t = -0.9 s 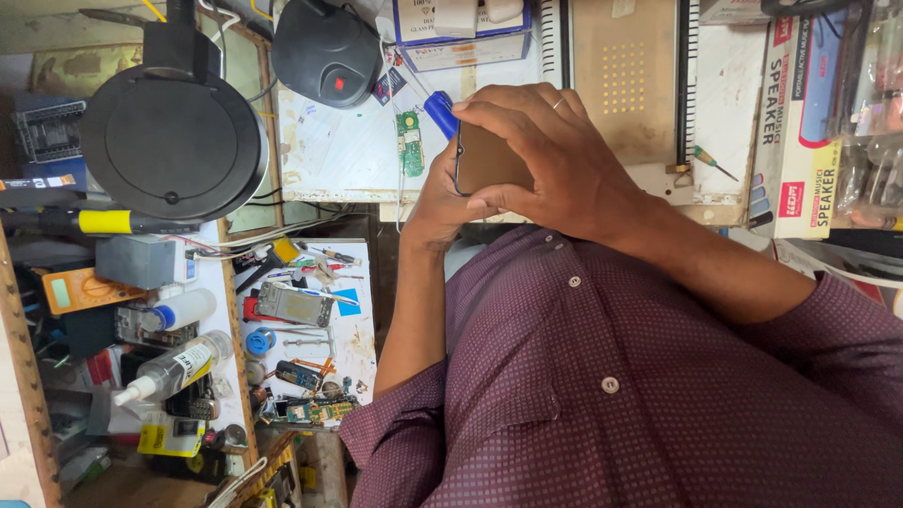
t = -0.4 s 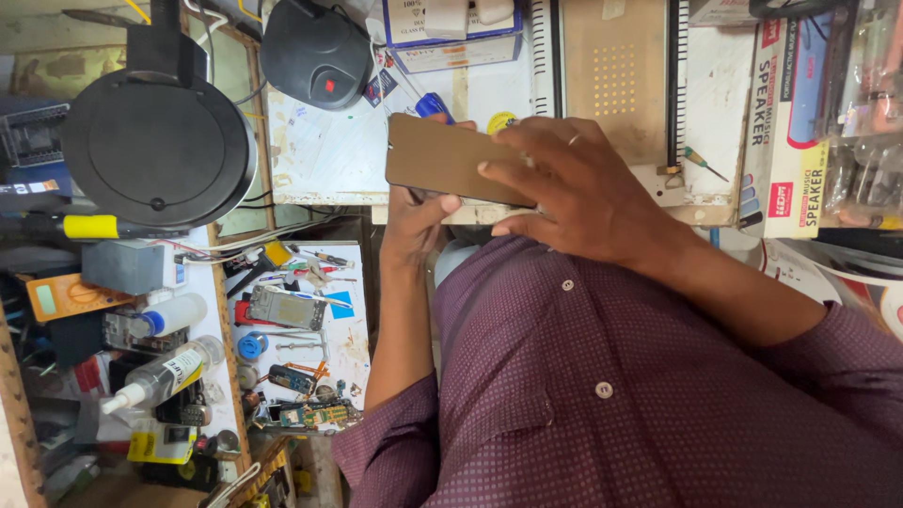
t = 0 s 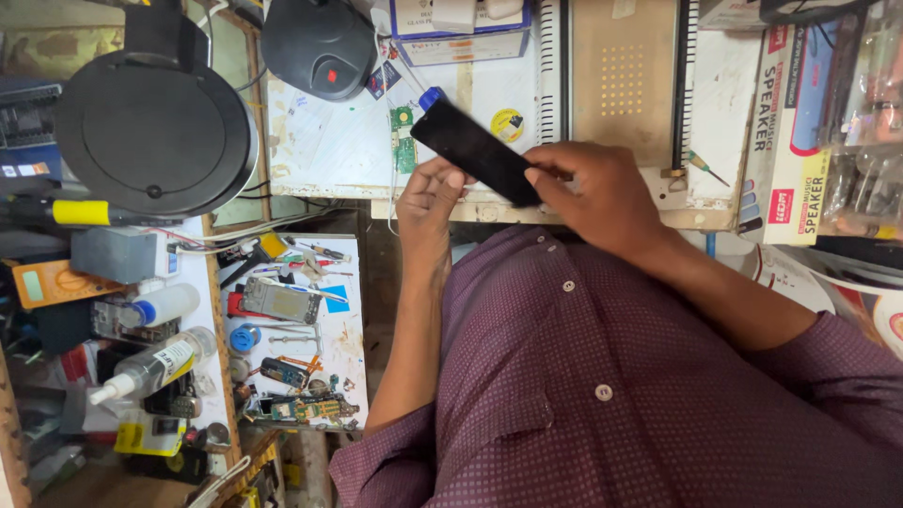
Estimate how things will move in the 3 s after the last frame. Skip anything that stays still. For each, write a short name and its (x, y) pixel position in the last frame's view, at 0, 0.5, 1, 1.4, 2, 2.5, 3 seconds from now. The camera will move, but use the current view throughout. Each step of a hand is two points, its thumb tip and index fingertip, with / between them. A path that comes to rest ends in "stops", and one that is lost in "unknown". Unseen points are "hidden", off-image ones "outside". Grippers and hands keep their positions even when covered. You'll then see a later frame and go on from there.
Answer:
black phone display panel: (477, 152) (436, 169) (314, 155) (321, 148) stops
left hand: (462, 172)/(459, 158) (415, 190)/(417, 186) (282, 164)/(279, 169) (403, 229)/(407, 234) (441, 331)/(446, 328) (370, 344)/(390, 330) (386, 372)/(399, 362)
right hand: (533, 180)/(529, 158) (531, 186)/(519, 161) (531, 215)/(521, 191) (629, 266)/(544, 203) (613, 296)/(523, 264) (447, 261)/(445, 259) (461, 303)/(456, 303)

